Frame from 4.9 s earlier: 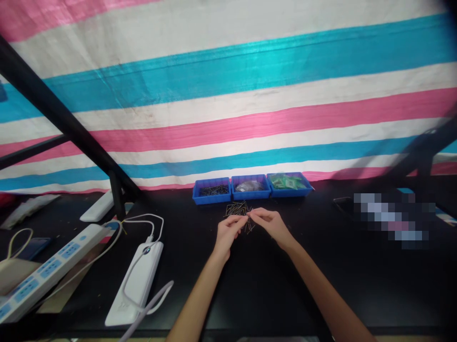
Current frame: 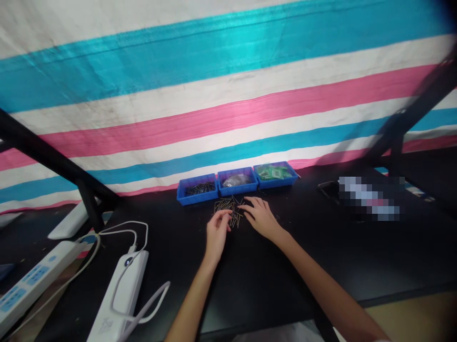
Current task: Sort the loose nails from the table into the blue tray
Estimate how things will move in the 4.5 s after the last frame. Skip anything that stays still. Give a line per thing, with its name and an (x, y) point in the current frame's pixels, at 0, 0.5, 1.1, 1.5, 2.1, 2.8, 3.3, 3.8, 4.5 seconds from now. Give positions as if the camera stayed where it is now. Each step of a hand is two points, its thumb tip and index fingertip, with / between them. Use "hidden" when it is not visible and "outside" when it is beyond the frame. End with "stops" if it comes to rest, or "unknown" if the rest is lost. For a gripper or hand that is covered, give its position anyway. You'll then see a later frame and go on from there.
thin pale stick: hidden hidden hidden hidden (296, 183) (250, 207) (244, 213) (243, 215) (241, 219)
left hand: (229, 214)/(232, 212) (230, 215)/(234, 213) (231, 215)/(233, 213) (230, 215)/(233, 213) (228, 214)/(232, 211) (244, 221)/(243, 212) (242, 221)/(241, 214) (243, 220)/(242, 218) (241, 219)/(240, 218)
right hand: (246, 213)/(239, 207) (247, 213)/(241, 207) (246, 212)/(245, 214) (251, 199)/(246, 195) (301, 178)/(299, 176) (260, 201)/(255, 201) (251, 211)/(246, 209) (250, 214)/(244, 213) (244, 224)/(240, 224)

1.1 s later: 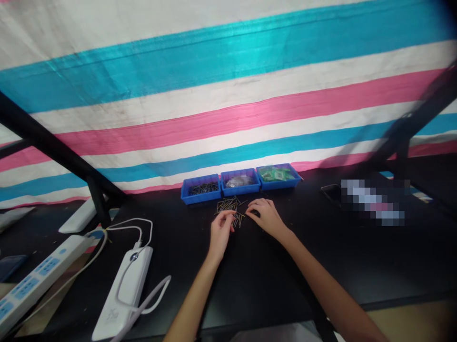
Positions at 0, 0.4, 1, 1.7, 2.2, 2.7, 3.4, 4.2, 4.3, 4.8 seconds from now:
thin pale stick: hidden hidden (299, 185) (253, 207) (247, 213) (246, 215) (243, 219) (242, 212) (239, 208) (225, 187)
left hand: (233, 215)/(236, 213) (233, 214)/(236, 212) (231, 213)/(235, 211) (247, 221)/(245, 213) (245, 221)/(244, 214) (245, 220)/(245, 218) (243, 219)/(243, 218) (240, 216)/(240, 212) (234, 213)/(231, 207) (211, 209)/(216, 205)
right hand: (248, 213)/(248, 214) (254, 199)/(249, 196) (304, 180)/(302, 179) (263, 202)/(258, 201) (254, 211)/(249, 210) (253, 214)/(247, 213) (246, 223)/(242, 224) (248, 210)/(245, 210) (246, 206)/(243, 205) (232, 189)/(228, 183)

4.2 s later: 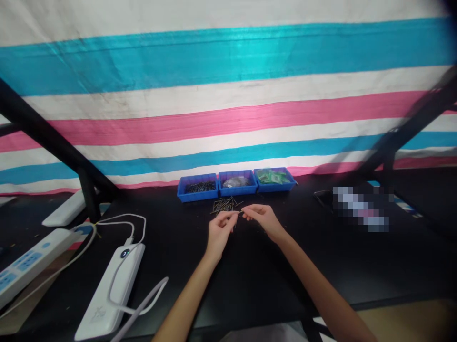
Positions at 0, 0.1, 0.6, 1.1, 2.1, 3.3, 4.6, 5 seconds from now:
thin pale stick: (239, 212) (236, 208) (224, 186) hidden hidden hidden hidden hidden
thin pale stick: (296, 182) (296, 182) (296, 182) (296, 184) (298, 187) (288, 193) (293, 188) hidden
left hand: (237, 215)/(237, 212) (231, 212)/(228, 206) (209, 208)/(213, 204) (215, 209)/(218, 205) (218, 209)/(219, 203) (220, 210)/(223, 206) (219, 209)/(222, 207) (223, 211)/(227, 209)
right hand: (245, 210)/(242, 210) (243, 206)/(240, 206) (230, 188)/(227, 182) (296, 183)/(297, 177) (302, 189)/(301, 186) (291, 196)/(290, 200) (294, 186)/(292, 187) (264, 198)/(261, 194)

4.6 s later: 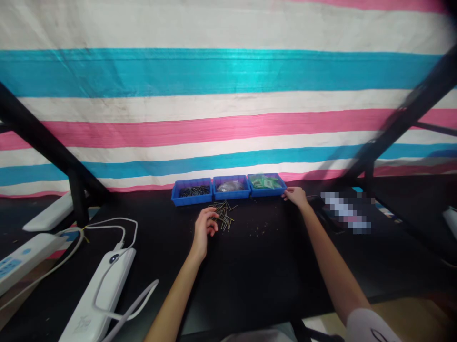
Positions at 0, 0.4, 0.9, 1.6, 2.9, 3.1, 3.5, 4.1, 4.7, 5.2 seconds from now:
dark metal nail: hidden hidden hidden (232, 211) (210, 202) hidden hidden hidden hidden hidden
left hand: (212, 213)/(216, 210) (216, 214)/(220, 212) (220, 216)/(224, 216) (230, 219)/(228, 210) (209, 210)/(204, 202) (197, 209)/(198, 204) (209, 212)/(210, 209) (210, 213)/(212, 211) (218, 213)/(233, 211) (226, 216)/(225, 211)
right hand: (285, 191)/(283, 192) (257, 202)/(254, 199) (242, 211)/(239, 205) (237, 213)/(235, 215) (213, 196)/(212, 197) (207, 198)/(205, 192) (230, 211)/(227, 204) (233, 213)/(228, 208) (237, 215)/(234, 211) (232, 213)/(231, 205)

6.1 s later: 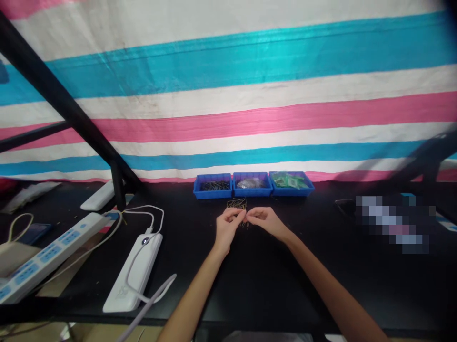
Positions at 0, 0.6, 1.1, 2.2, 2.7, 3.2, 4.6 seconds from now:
dark metal nail: (246, 214) (239, 206) hidden hidden hidden hidden hidden
left hand: (246, 213)/(245, 212) (239, 212)/(238, 210) (214, 208)/(222, 208) (229, 209)/(235, 213) (229, 207)/(235, 212) (230, 210)/(237, 215) (251, 220)/(251, 216)
right hand: (247, 218)/(244, 219) (241, 204)/(240, 203) (227, 195)/(224, 187) (259, 209)/(256, 212) (255, 211)/(247, 205) (257, 210)/(251, 210) (251, 213)/(244, 212)

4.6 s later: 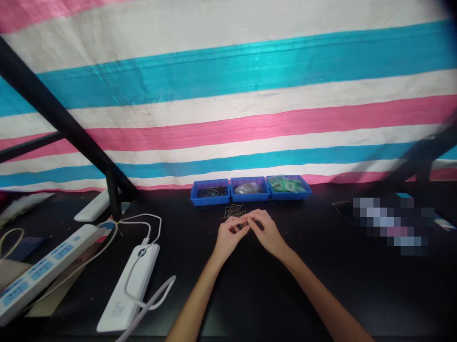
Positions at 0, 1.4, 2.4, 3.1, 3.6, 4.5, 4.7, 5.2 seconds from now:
left hand: (250, 228)/(250, 223) (241, 222)/(240, 220) (231, 222)/(225, 213) (218, 220)/(220, 214) (229, 220)/(232, 217) (241, 224)/(245, 226) (241, 223)/(242, 222) (248, 225)/(247, 221)
right hand: (250, 220)/(242, 220) (245, 225)/(241, 219) (244, 217)/(241, 216) (245, 210)/(240, 206) (251, 219)/(245, 214) (254, 219)/(252, 220) (254, 219)/(252, 220) (247, 220)/(245, 220)

